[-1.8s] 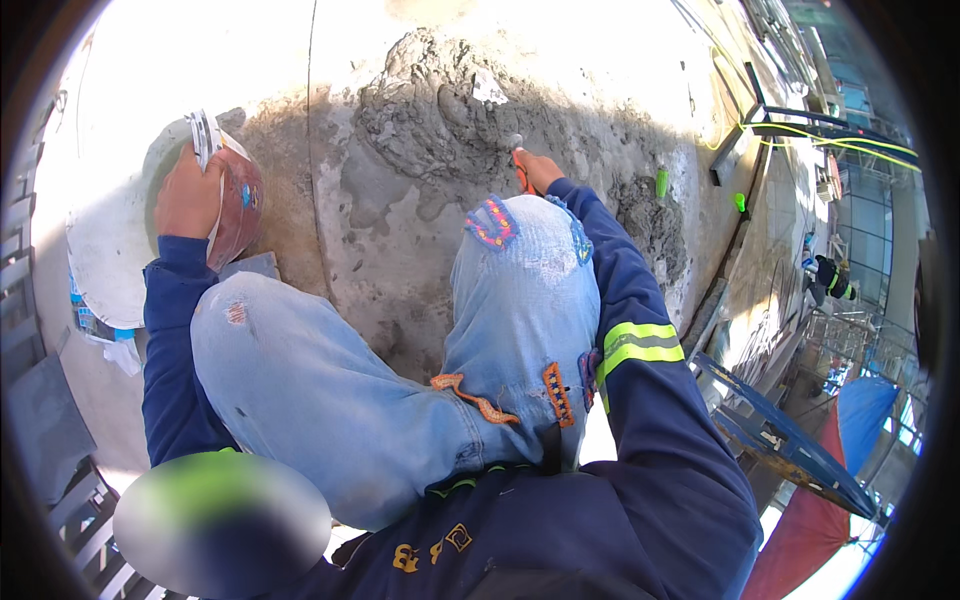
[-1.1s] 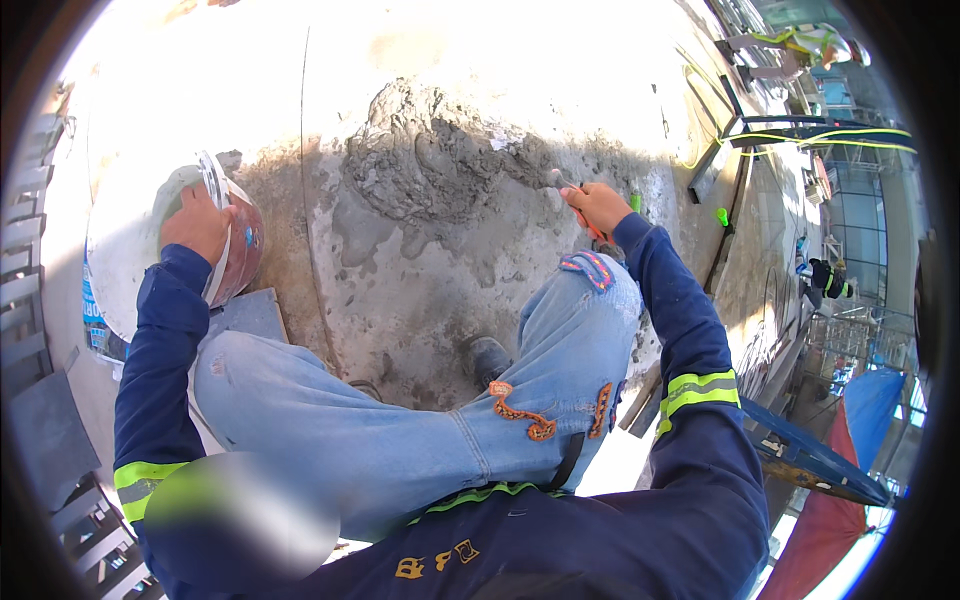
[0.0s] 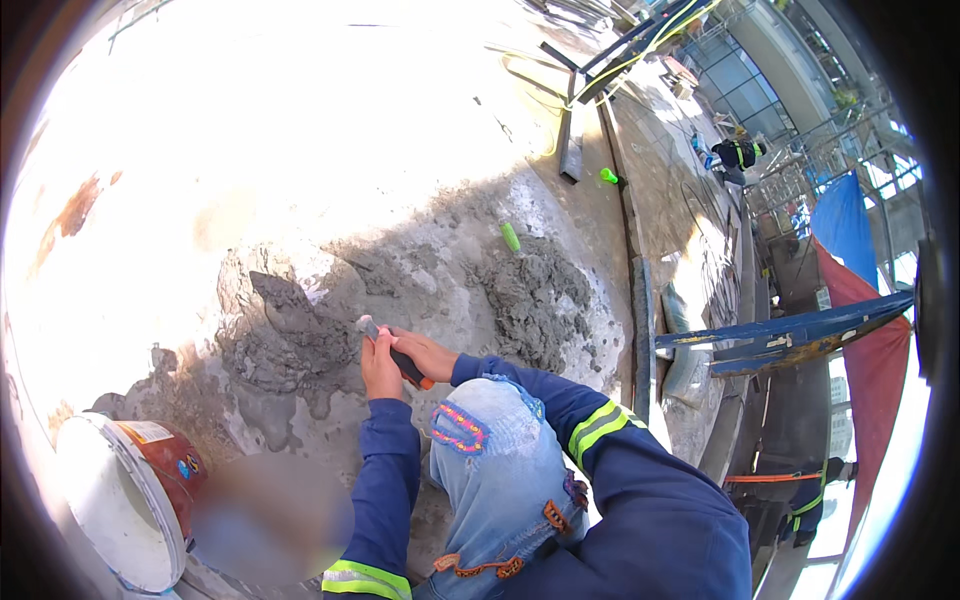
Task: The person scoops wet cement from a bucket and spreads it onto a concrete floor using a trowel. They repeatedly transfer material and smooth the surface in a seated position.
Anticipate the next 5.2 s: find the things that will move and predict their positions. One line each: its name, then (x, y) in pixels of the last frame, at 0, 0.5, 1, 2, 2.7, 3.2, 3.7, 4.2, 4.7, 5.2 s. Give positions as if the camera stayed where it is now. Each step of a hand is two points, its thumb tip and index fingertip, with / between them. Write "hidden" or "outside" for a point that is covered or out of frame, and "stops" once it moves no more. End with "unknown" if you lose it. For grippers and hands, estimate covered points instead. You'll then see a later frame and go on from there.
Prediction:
orange-handled trowel: (357, 322) (230, 413) (269, 368) (170, 380) (193, 373) (188, 363) (180, 332) (128, 293) (140, 288) (172, 274)
left hand: (369, 329)/(377, 325) (248, 413)/(251, 421) (288, 382)/(283, 382) (195, 394)/(185, 393) (209, 390)/(204, 395) (206, 381)/(203, 386) (184, 333)/(186, 344) (134, 285)/(141, 298) (148, 280)/(152, 292) (170, 274)/(169, 284)
right hand: (386, 336)/(378, 333) (449, 264)/(460, 250) (477, 437)/(467, 417) (567, 508)/(516, 500) (440, 413)/(415, 359) (472, 422)/(466, 394) (594, 442)/(606, 430) (620, 463)/(644, 445) (637, 442)/(639, 435) (593, 423)/(605, 393)

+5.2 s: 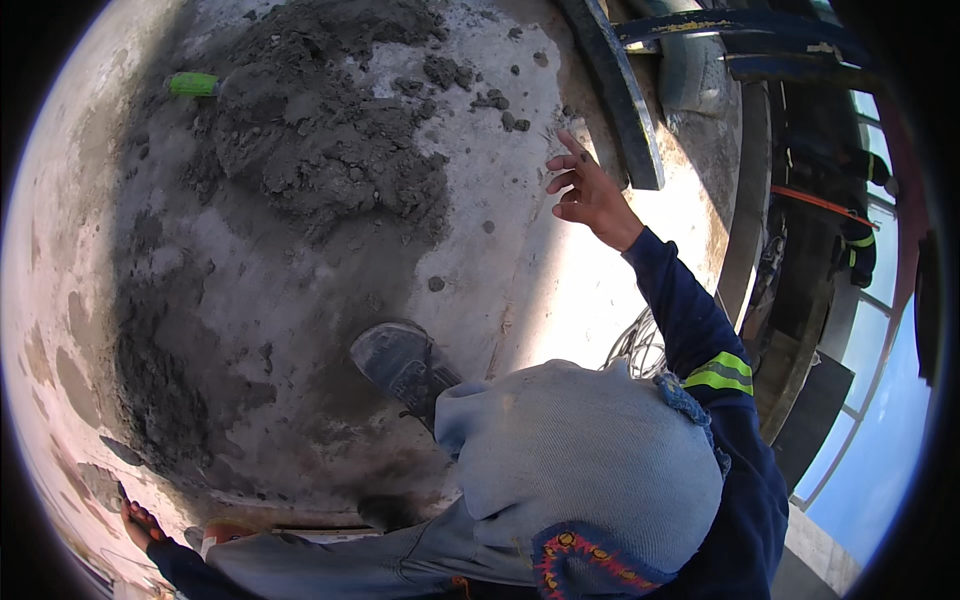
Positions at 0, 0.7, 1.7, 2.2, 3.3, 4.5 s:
orange-handled trowel: (117, 492) (161, 520) (176, 477) (192, 491) stops
left hand: (117, 498)/(124, 499) (166, 513)/(174, 515) (200, 476)/(189, 479) outside outside outside
right hand: (555, 212)/(556, 134) (298, 334)/(272, 273) (379, 345)/(349, 317) (364, 360)/(345, 325) (341, 367)/(325, 330) (344, 366)/(330, 329)

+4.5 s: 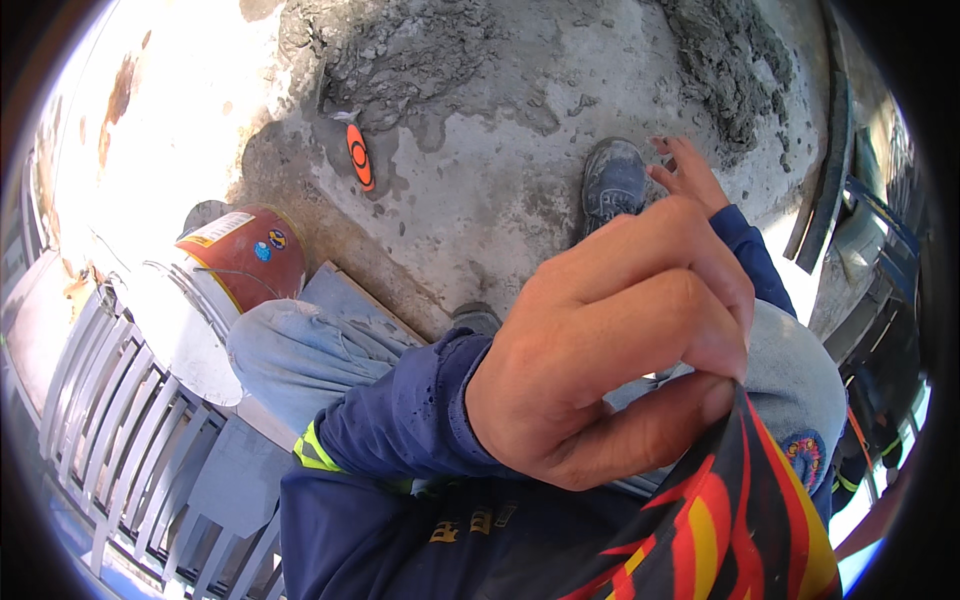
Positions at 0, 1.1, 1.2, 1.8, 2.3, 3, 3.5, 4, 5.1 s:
left hand: (733, 396)/(727, 375) (649, 571)/(708, 569) (647, 576)/(709, 565) (639, 311)/(660, 320) (619, 211)/(655, 186) (658, 542)/(687, 468) outside/(652, 590) outside (364, 173)/(341, 179)
right hand: (647, 169)/(652, 142) (650, 167)/(638, 133) (646, 165)/(633, 131) (656, 179)/(644, 140) (656, 215)/(646, 182) (646, 210)/(649, 184) (649, 206)/(654, 180) (648, 206)/(650, 180) (640, 200)/(646, 180)

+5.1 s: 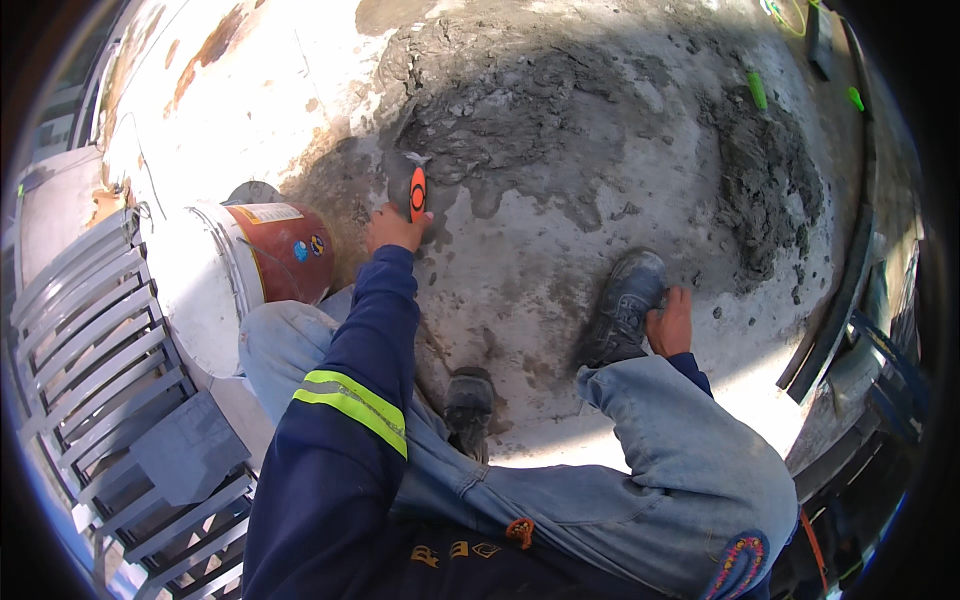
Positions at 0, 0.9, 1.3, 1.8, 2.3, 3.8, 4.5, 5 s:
orange-handled trowel: (417, 160) (401, 158) (375, 161) (347, 138) (395, 89) (357, 111) (366, 76) (417, 61)
left hand: (418, 214)/(395, 211) (406, 202)/(386, 202) (382, 201)/(366, 205) (349, 163)/(347, 171) (393, 97)/(396, 106) (340, 200)/(345, 142) (359, 101)/(354, 97) (391, 102)/(399, 69)

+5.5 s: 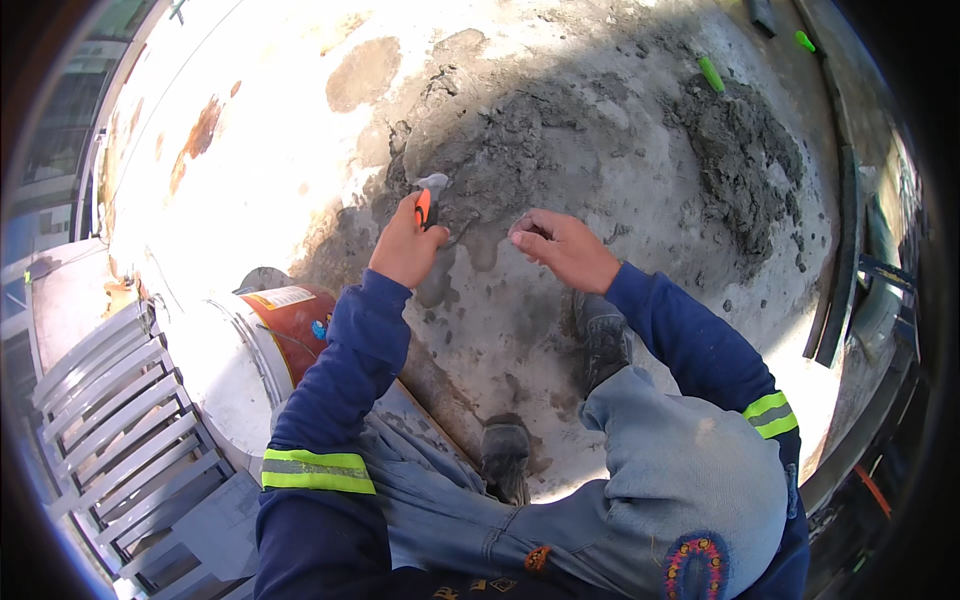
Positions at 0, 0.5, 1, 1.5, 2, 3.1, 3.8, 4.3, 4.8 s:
orange-handled trowel: (432, 181) (514, 184) (577, 80) (514, 107) (614, 141) (560, 46) (528, 50) (494, 82) (539, 108)
left hand: (439, 232)/(420, 203) (519, 270)/(500, 207) (297, 329)/(261, 285) (290, 325)/(264, 290) (288, 332)/(275, 298) (281, 323)/(271, 301) (279, 324)/(270, 303) (276, 326)/(270, 310) (272, 318)/(268, 309)
right hand: (515, 239)/(518, 242) (529, 224)/(527, 232) (593, 86)/(598, 94) (556, 134)/(539, 114) (631, 194)/(632, 162) (564, 110)/(580, 74) (555, 61)/(556, 47) (531, 81)/(515, 71) (575, 157)/(565, 122)

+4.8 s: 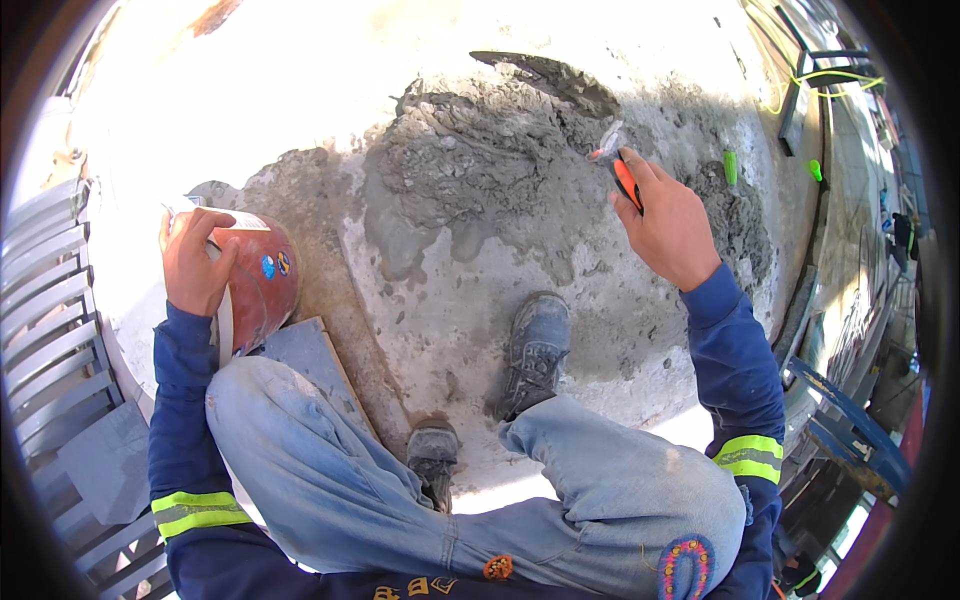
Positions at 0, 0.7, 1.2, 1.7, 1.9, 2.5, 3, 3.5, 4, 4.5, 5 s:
orange-handled trowel: (606, 135) (630, 150) (553, 134) (560, 103) (552, 201) (555, 196) (569, 173) (599, 148) (621, 239) (523, 250) (525, 227)
right hand: (618, 193)/(622, 158) (643, 157)/(645, 168) (590, 173)/(573, 145) (584, 140)/(584, 148) (571, 237)/(570, 240) (558, 223)/(560, 228) (567, 220)/(578, 203) (612, 197)/(616, 163) (636, 260)/(636, 277) (532, 266)/(541, 282) (530, 255)/(533, 262)

